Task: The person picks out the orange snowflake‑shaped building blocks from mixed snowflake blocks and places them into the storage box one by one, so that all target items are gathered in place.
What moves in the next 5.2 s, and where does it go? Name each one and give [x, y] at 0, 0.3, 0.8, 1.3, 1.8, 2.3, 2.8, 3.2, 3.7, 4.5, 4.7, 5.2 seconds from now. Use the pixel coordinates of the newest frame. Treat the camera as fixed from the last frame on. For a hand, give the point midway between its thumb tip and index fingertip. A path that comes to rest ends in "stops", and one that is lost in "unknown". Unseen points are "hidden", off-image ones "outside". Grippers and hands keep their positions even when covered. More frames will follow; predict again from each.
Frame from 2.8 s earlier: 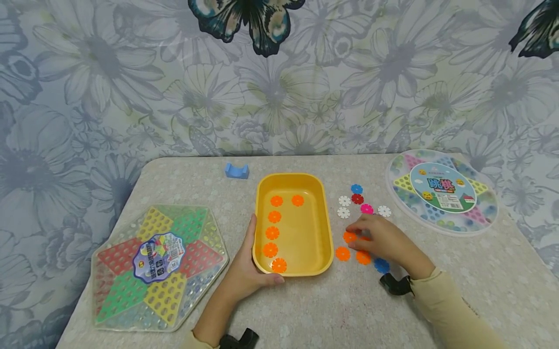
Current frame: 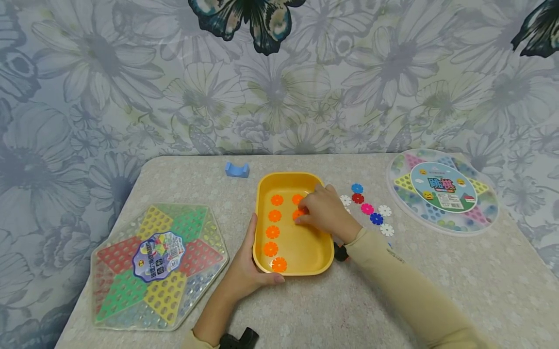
orange snowflake block: [366, 243] [366, 243] [366, 243] [366, 243] [366, 243] [366, 242] [367, 237] [368, 239] [368, 239] [342, 212] [325, 209] [299, 219]
right hand: [291, 219] [291, 218] [293, 206] [339, 213] [356, 238] [358, 242] [358, 239] [359, 241] [357, 242] [333, 216] [316, 214] [290, 224]

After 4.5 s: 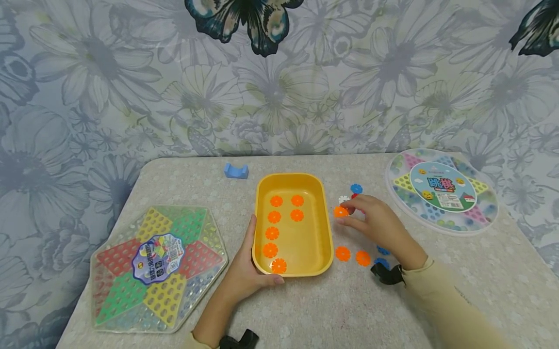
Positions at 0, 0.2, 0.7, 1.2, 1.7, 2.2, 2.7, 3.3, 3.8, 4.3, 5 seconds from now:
orange snowflake block: [341, 212] [324, 210] [298, 221] [297, 229] stops
orange snowflake block: [342, 254] [342, 254] [342, 254] [342, 254] [342, 254] [342, 254] [342, 254] [343, 254] [345, 244] [325, 225] [296, 242]
right hand: [332, 216] [315, 215] [289, 225] [291, 235] [291, 234] [309, 214] [332, 246] [334, 257] [335, 245] [316, 227] [288, 246]

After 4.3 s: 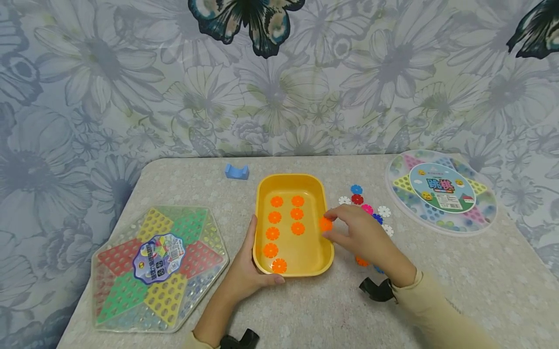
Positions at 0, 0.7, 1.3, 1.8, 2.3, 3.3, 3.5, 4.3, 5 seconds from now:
orange snowflake block: [325, 224] [296, 241] stops
orange snowflake block: [362, 261] [362, 261] [362, 261] [362, 261] [362, 261] [360, 258] [360, 257] [328, 235] [306, 255]
right hand: [317, 227] [289, 246] [291, 251] [305, 224] [347, 250] [348, 261] [348, 262] [317, 240] [297, 260]

